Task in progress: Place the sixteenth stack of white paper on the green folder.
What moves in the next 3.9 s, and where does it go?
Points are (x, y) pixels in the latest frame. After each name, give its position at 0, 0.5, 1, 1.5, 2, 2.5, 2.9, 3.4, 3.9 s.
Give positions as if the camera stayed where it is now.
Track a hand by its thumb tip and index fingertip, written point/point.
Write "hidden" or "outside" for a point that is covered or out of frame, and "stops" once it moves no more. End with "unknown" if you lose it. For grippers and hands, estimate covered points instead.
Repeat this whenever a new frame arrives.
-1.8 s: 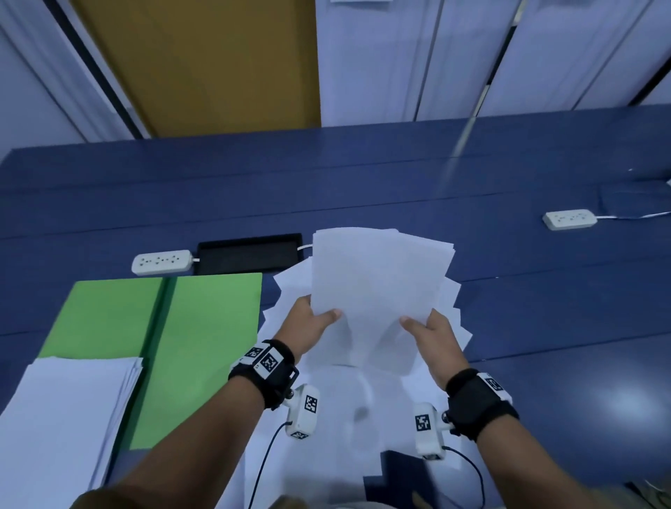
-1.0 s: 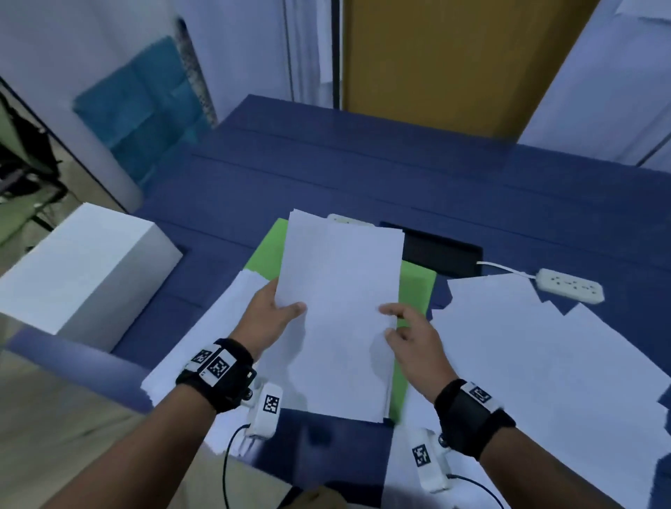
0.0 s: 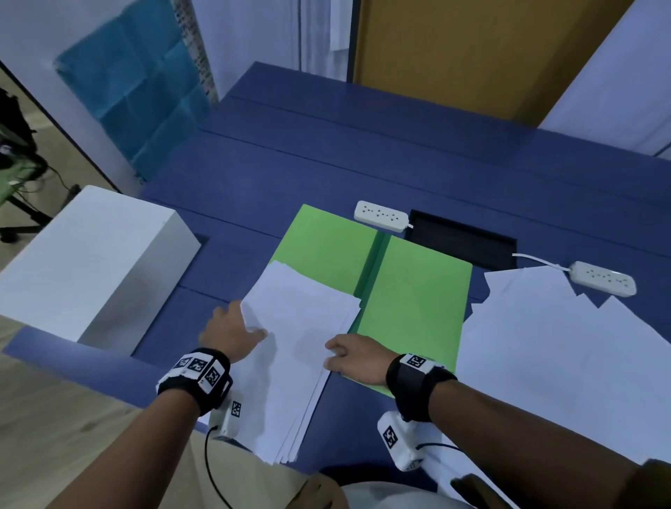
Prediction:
stack of white paper: (285, 355) (270, 333) stops
left hand: (267, 332)/(239, 305) (356, 341)/(336, 307) (542, 390)/(526, 360) (642, 427)/(562, 376) (635, 423)/(566, 377) (643, 429)/(575, 388) (654, 439)/(598, 409) (565, 399)/(556, 365) (527, 385)/(525, 362)
right hand: (325, 361)/(327, 343) (396, 356)/(393, 342) (646, 419)/(641, 416) (670, 450)/outside outside outside (660, 440)/(667, 448) (650, 452)/outside (667, 460)/outside

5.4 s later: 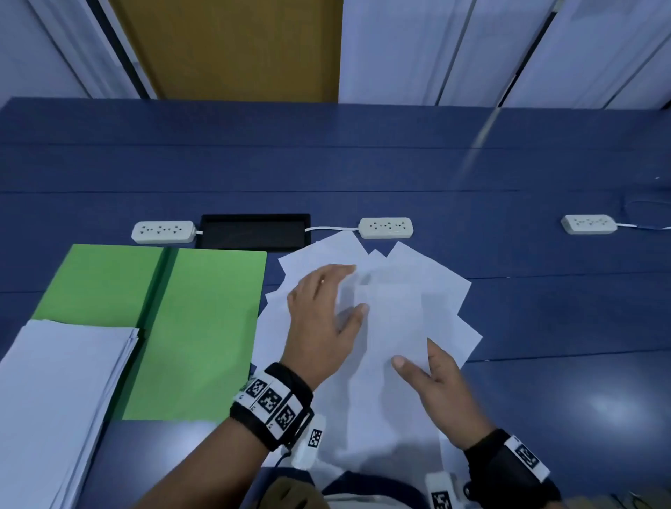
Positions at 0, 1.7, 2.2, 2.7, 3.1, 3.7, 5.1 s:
stack of white paper: (383, 373) (333, 364) (358, 334) (357, 386) (349, 389) (370, 352) (376, 294)
left hand: (363, 304)/(351, 270) (291, 349)/(282, 375) (288, 331)/(293, 336) (302, 364)/(300, 363) (309, 341)/(308, 356) (357, 343)/(360, 331) (345, 296)/(348, 278)
right hand: (399, 355)/(390, 333) (375, 298)/(388, 306) (397, 310)/(408, 315) (406, 341)/(395, 324) (403, 353)/(423, 354) (415, 351)/(421, 359) (424, 312)/(418, 296)

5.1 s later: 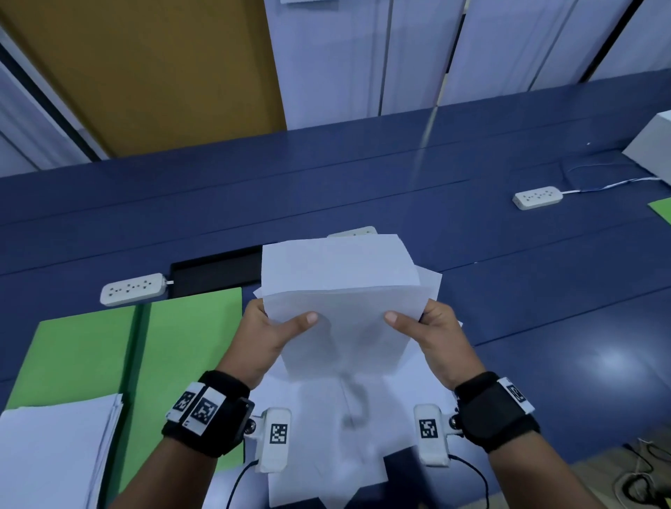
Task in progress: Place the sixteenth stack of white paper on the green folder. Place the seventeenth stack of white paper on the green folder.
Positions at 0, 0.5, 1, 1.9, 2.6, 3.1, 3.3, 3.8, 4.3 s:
stack of white paper: (344, 310) (349, 293) (350, 315) (305, 337) (68, 458) outside (55, 508) (27, 498) (27, 498)
left hand: (313, 319)/(314, 300) (307, 297)/(315, 290) (317, 309)/(318, 293) (226, 357)/(237, 364) outside outside outside (25, 491)/outside (151, 429)/(138, 408)
right hand: (391, 317)/(383, 303) (391, 303)/(378, 292) (385, 303)/(380, 290) (329, 331)/(322, 317) (89, 474)/(70, 453) outside/(56, 493) outside/(52, 491) (57, 502)/(90, 465) (202, 410)/(214, 394)

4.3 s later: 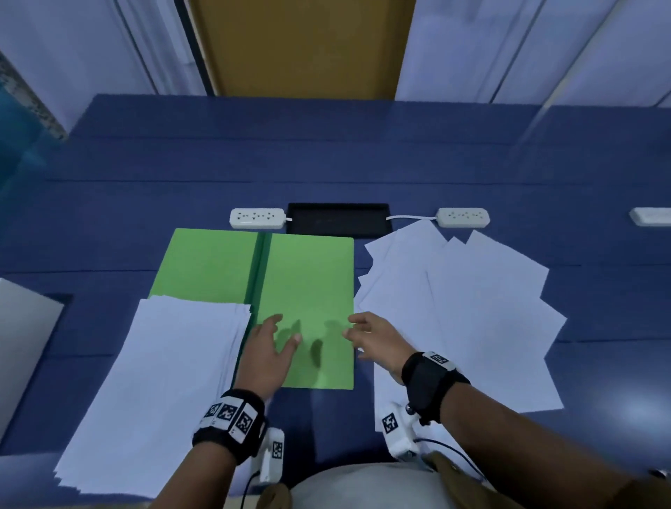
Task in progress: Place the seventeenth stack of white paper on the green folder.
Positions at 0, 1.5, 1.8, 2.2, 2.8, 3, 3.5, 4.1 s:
stack of white paper: hidden (518, 354) (490, 349) (490, 359) (495, 330) (500, 322) (517, 355) (514, 320)
left hand: (299, 335)/(281, 316) (497, 340)/(523, 331) (420, 307)/(416, 284) (409, 302)/(390, 269) (453, 287)/(462, 269) (473, 290)/(501, 275) (496, 318)/(525, 330) (532, 314)/(518, 288)
right hand: (344, 330)/(347, 321) (533, 338)/(546, 335) (520, 340)/(516, 331) (520, 334)/(517, 333) (518, 347)/(507, 333) (526, 331)/(525, 328) (525, 320)/(533, 317) (527, 310)/(535, 311)

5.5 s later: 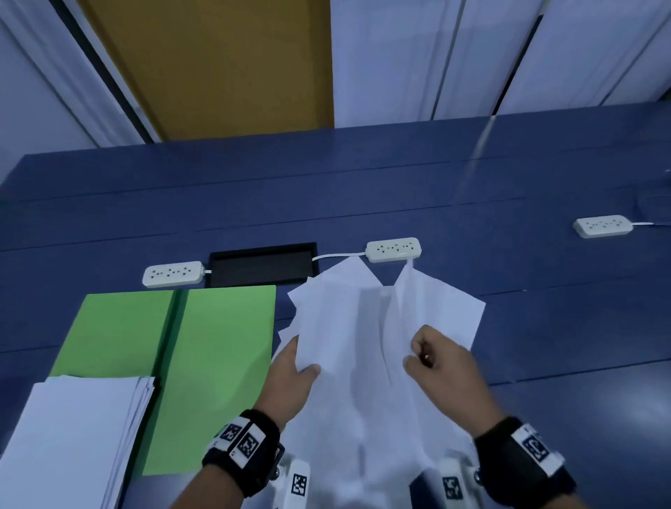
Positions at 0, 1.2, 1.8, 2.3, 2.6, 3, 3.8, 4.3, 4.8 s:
stack of white paper: (362, 383) (361, 368) (370, 359) (385, 345) (384, 342) (385, 340) (377, 344) (353, 370) (214, 413)
left hand: (314, 367)/(320, 340) (313, 332)/(326, 327) (344, 326)/(339, 318) (363, 325)/(360, 317) (352, 335)/(346, 319) (350, 342)/(344, 318) (357, 354)/(345, 326) (311, 356)/(312, 340) (153, 409)/(146, 374)
right hand: (410, 364)/(423, 364) (400, 361)/(390, 341) (416, 331)/(409, 321) (425, 316)/(414, 310) (417, 347)/(421, 331) (420, 348)/(433, 321) (398, 353)/(404, 332) (372, 351)/(376, 337) (247, 402)/(267, 351)

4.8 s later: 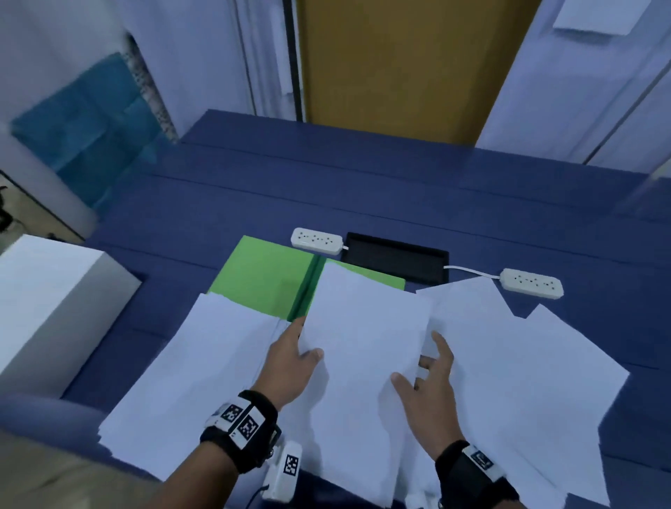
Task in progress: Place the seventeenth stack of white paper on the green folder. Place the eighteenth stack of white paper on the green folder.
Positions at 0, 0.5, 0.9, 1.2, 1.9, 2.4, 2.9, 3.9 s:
stack of white paper: (356, 373) (227, 375) (214, 383) (212, 385) (218, 354) stops
left hand: (318, 349)/(315, 317) (183, 358)/(187, 330) (170, 365)/(172, 338) (185, 360)/(176, 334) (344, 356)/(341, 333) (465, 377)/(457, 350) (505, 401)/(478, 356) (585, 448)/(565, 437)
right hand: (399, 374)/(429, 336) (267, 382)/(259, 367) (237, 388)/(246, 373) (251, 375)/(260, 359) (408, 371)/(410, 364) (532, 405)/(530, 401) (533, 417)/(536, 410) (619, 420)/(600, 406)

